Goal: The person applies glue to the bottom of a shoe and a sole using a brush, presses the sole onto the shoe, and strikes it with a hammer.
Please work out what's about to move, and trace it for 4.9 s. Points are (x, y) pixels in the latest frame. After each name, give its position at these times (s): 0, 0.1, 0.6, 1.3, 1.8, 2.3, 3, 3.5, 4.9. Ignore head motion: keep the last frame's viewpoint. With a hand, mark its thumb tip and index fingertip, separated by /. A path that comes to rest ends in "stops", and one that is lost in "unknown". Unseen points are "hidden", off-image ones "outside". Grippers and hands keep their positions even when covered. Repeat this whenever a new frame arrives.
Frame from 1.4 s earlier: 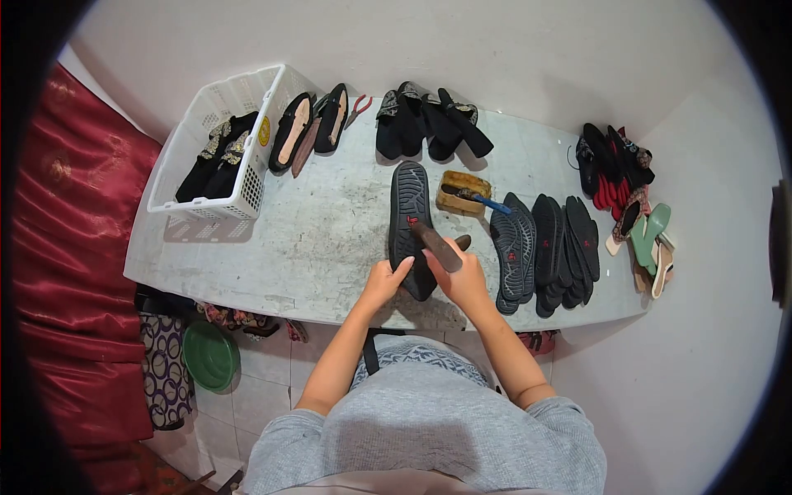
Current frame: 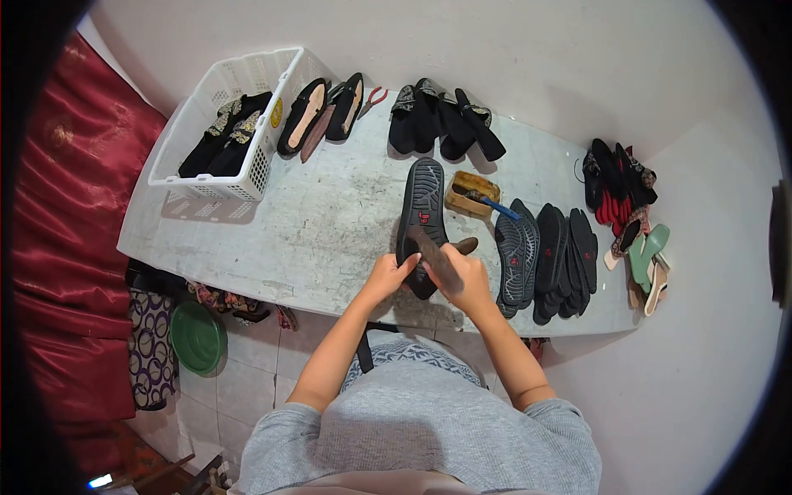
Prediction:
cobbler's hammer with wooden handle: (437, 260) (442, 272) (466, 209) (464, 185) (455, 237) (467, 282) (474, 298) (468, 291) (456, 288)
left hand: (418, 254)/(417, 269) (418, 255)/(414, 270) (416, 254)/(415, 270) (418, 253)/(418, 271) (418, 253)/(419, 268) (418, 253)/(417, 269) (417, 253)/(419, 269) (418, 253)/(420, 269) (427, 277)/(420, 264)
right hand: (430, 265)/(438, 257) (427, 272)/(437, 265) (442, 213)/(445, 206) (444, 190)/(449, 184) (444, 242)/(449, 233) (446, 281)/(459, 275) (452, 295)/(457, 285) (462, 293)/(473, 284) (422, 166)/(420, 166)

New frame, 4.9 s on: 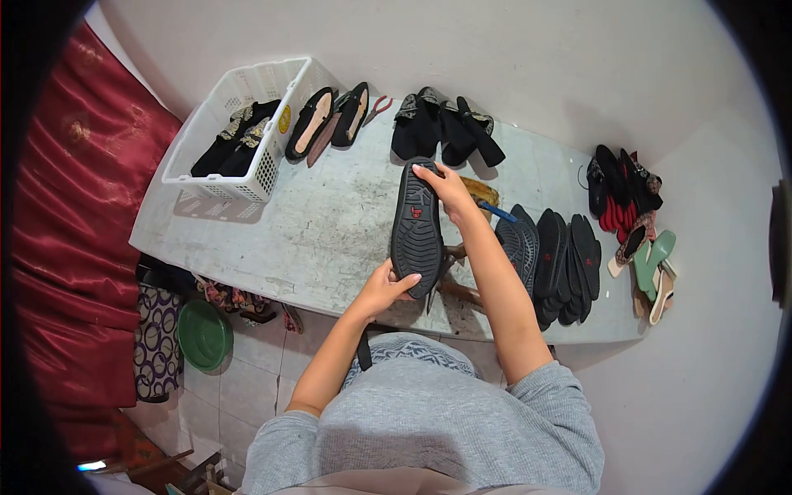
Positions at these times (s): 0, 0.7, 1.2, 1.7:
black flat shoe with ribbed sole and gold bow: (417, 226) (401, 183) (271, 145) (205, 131)
left hand: (418, 275)/(413, 263) (389, 254)/(386, 233) (234, 207)/(233, 192) (176, 172)/(176, 158)
right hand: (415, 168)/(415, 169) (408, 119)/(410, 109) (299, 117)/(313, 103) (244, 111)/(237, 124)

